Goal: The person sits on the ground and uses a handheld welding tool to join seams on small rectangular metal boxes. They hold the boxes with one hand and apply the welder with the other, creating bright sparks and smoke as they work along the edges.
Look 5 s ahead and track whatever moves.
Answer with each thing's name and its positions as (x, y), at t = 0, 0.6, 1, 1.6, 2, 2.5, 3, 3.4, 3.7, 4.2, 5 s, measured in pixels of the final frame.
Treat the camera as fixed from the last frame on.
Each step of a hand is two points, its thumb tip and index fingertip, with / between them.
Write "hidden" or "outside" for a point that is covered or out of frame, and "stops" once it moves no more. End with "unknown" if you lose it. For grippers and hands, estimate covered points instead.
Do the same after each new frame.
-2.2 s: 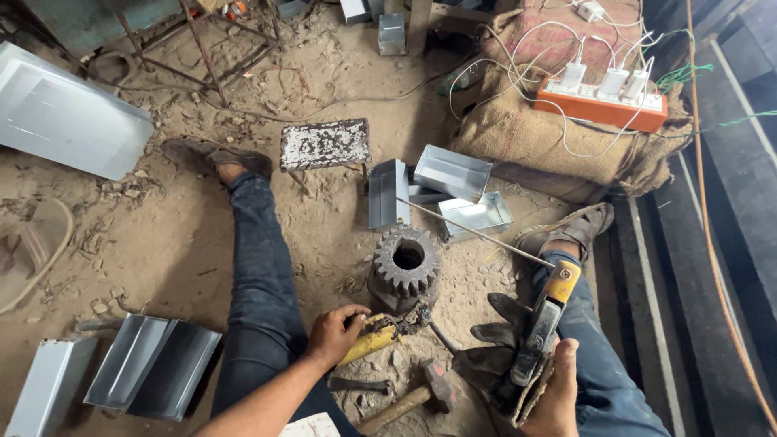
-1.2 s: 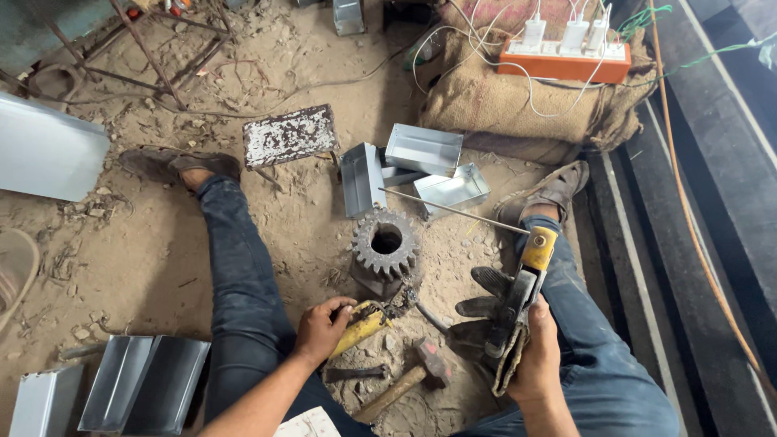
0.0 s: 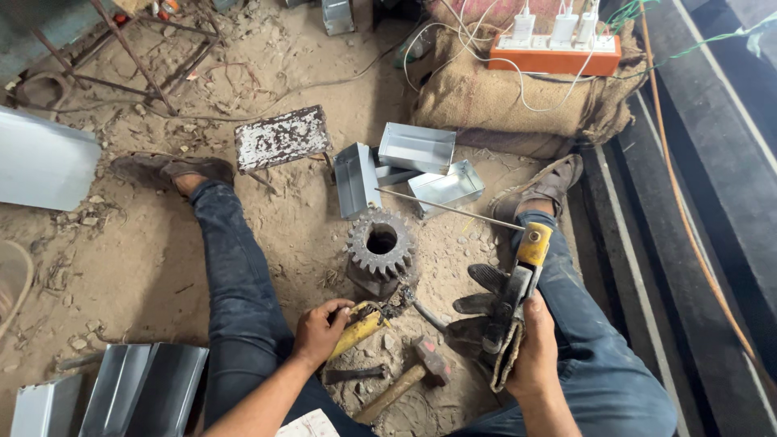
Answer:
yellow and black welding electrode holder with rod and glove wrap: (520, 282) (518, 283) (512, 278) (511, 275) (517, 278) (521, 269) (532, 271) (545, 275) (574, 283) (568, 285) (526, 293)
left hand: (347, 309)/(351, 303) (343, 309)/(347, 292) (341, 308)/(346, 293) (343, 308)/(347, 291) (344, 305)/(348, 290) (342, 302)/(346, 287) (342, 305)/(347, 292) (344, 307)/(350, 294) (345, 305)/(351, 294) (348, 302)/(353, 291) (274, 145)/(275, 140)
right hand: (534, 296)/(500, 280) (528, 300)/(498, 281) (502, 306)/(494, 283) (474, 316)/(495, 274) (479, 319)/(496, 278) (484, 306)/(501, 272) (496, 306)/(514, 273) (504, 311)/(524, 278) (509, 306)/(553, 279) (508, 310)/(554, 283) (480, 324)/(520, 286)

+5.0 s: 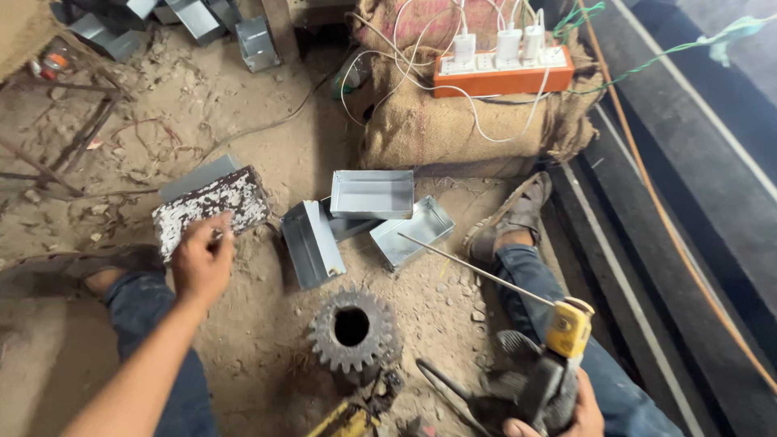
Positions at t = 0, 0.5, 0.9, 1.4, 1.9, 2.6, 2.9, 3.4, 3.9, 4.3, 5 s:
yellow and black welding electrode holder with rod and glove wrap: (554, 368) (569, 380) (582, 391) (599, 405) (587, 419) outside outside outside outside outside outside
small rectangular sheet-metal box: (199, 180) (215, 170) (221, 173) (202, 203) (327, 408) (344, 386) (344, 390) (348, 393) stops
left hand: (226, 228)/(226, 222) (207, 181)/(191, 165) (211, 191)/(203, 183) (179, 210)/(180, 202) (345, 313)/(344, 306) (326, 349)/(324, 301) stops

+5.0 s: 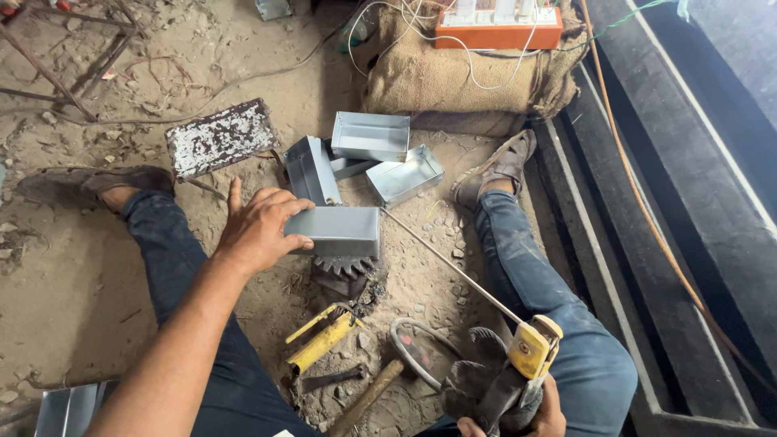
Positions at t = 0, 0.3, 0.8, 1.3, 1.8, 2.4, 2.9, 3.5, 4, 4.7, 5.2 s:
yellow and black welding electrode holder with rod and glove wrap: (521, 380) (525, 383) (518, 386) (515, 386) (523, 388) (526, 355) (527, 353) (522, 345) (531, 352) (522, 349) (540, 357)
right hand: (480, 401)/(521, 352) (493, 398)/(523, 357) (488, 400)/(521, 356) (481, 398)/(520, 348) (477, 402)/(526, 348) (473, 397)/(516, 328) (480, 396)/(518, 332) (473, 394)/(513, 328) (480, 396)/(523, 332) (471, 396)/(513, 329) (486, 395)/(533, 341)

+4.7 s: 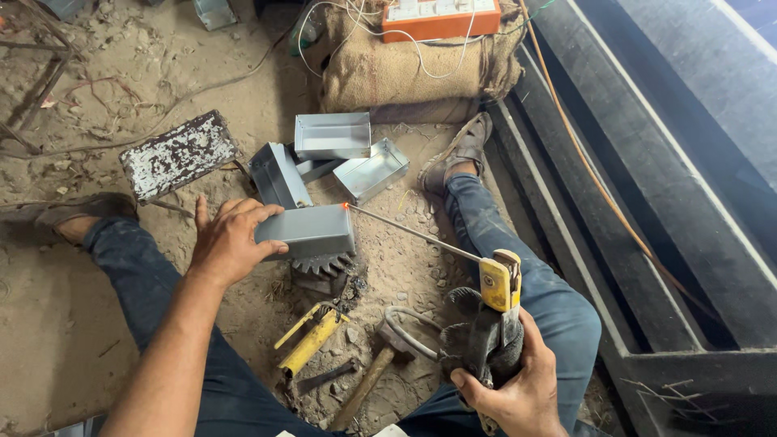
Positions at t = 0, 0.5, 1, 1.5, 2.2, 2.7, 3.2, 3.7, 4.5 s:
yellow and black welding electrode holder with rod and glove wrap: (497, 318) (516, 323) (505, 325) (504, 327) (506, 335) (518, 341) (507, 338) (506, 341) (511, 351)
right hand: (454, 372)/(487, 301) (469, 369)/(508, 308) (463, 379)/(496, 309) (464, 383)/(496, 312) (465, 391)/(491, 316) (480, 384)/(514, 325) (470, 396)/(496, 325) (470, 396)/(493, 318) (471, 404)/(501, 329)

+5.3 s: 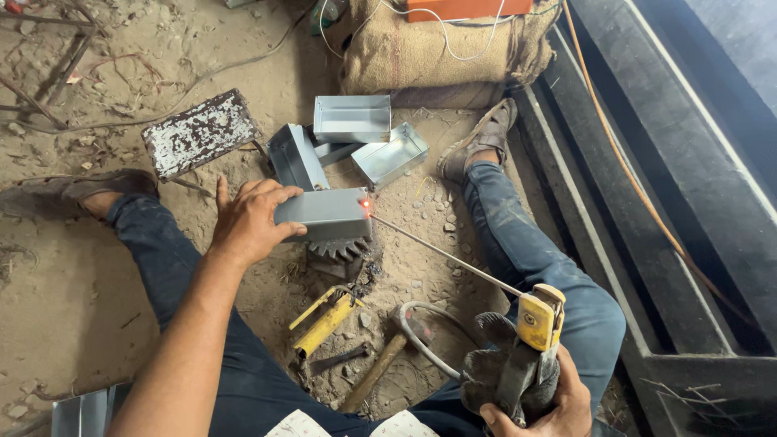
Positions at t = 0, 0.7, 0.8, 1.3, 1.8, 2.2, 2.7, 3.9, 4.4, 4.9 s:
yellow and black welding electrode holder with rod and glove wrap: (531, 353) (531, 355) (538, 358) (551, 346) (529, 353) (526, 352) (526, 352) (526, 315) (521, 322) (521, 315)
left hand: (306, 234)/(300, 193) (305, 230)/(298, 193) (305, 228)/(299, 191) (305, 231)/(299, 191) (304, 232)/(300, 192) (305, 233)/(299, 193) (301, 229)/(296, 194) (315, 252)/(308, 242) (309, 186)/(309, 190) (293, 221)/(300, 211)
right hand: (489, 404)/(525, 330) (489, 405)/(523, 331) (494, 403)/(534, 329) (497, 387)/(543, 317) (486, 407)/(519, 332) (487, 402)/(518, 329) (488, 408)/(512, 337) (470, 355)/(514, 302) (467, 358)/(509, 309) (469, 364)/(506, 307)

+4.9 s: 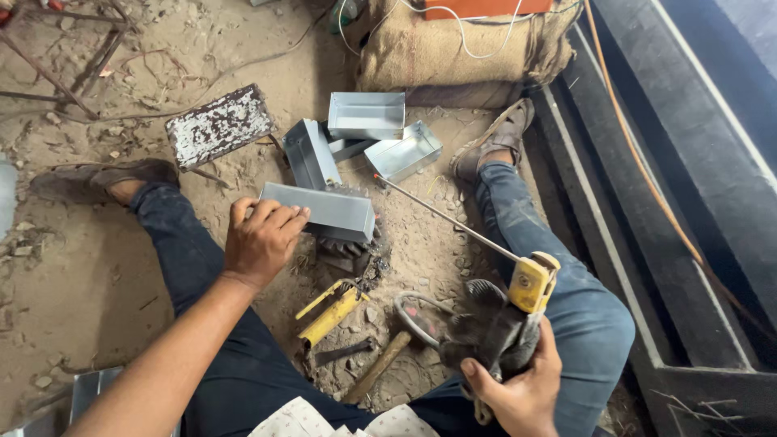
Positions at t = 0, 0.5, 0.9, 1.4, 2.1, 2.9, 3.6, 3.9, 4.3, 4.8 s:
yellow and black welding electrode holder with rod and glove wrap: (520, 316) (544, 347) (541, 344) (542, 344) (538, 347) (536, 350) (537, 349) (539, 351) (563, 348) (543, 347)
left hand: (300, 219)/(307, 210) (309, 222)/(298, 220) (313, 222)/(295, 217) (313, 222)/(295, 219) (313, 222)/(294, 219) (312, 220)/(295, 217) (313, 220)/(293, 219) (317, 217)/(287, 210) (314, 220)/(294, 218) (314, 222)/(295, 219)
right hand: (467, 362)/(505, 307) (505, 403)/(532, 329) (502, 403)/(529, 329) (502, 400)/(530, 326) (499, 401)/(522, 334) (499, 405)/(523, 332) (501, 405)/(523, 333) (509, 404)/(530, 323) (515, 390)/(555, 319) (505, 404)/(527, 333)

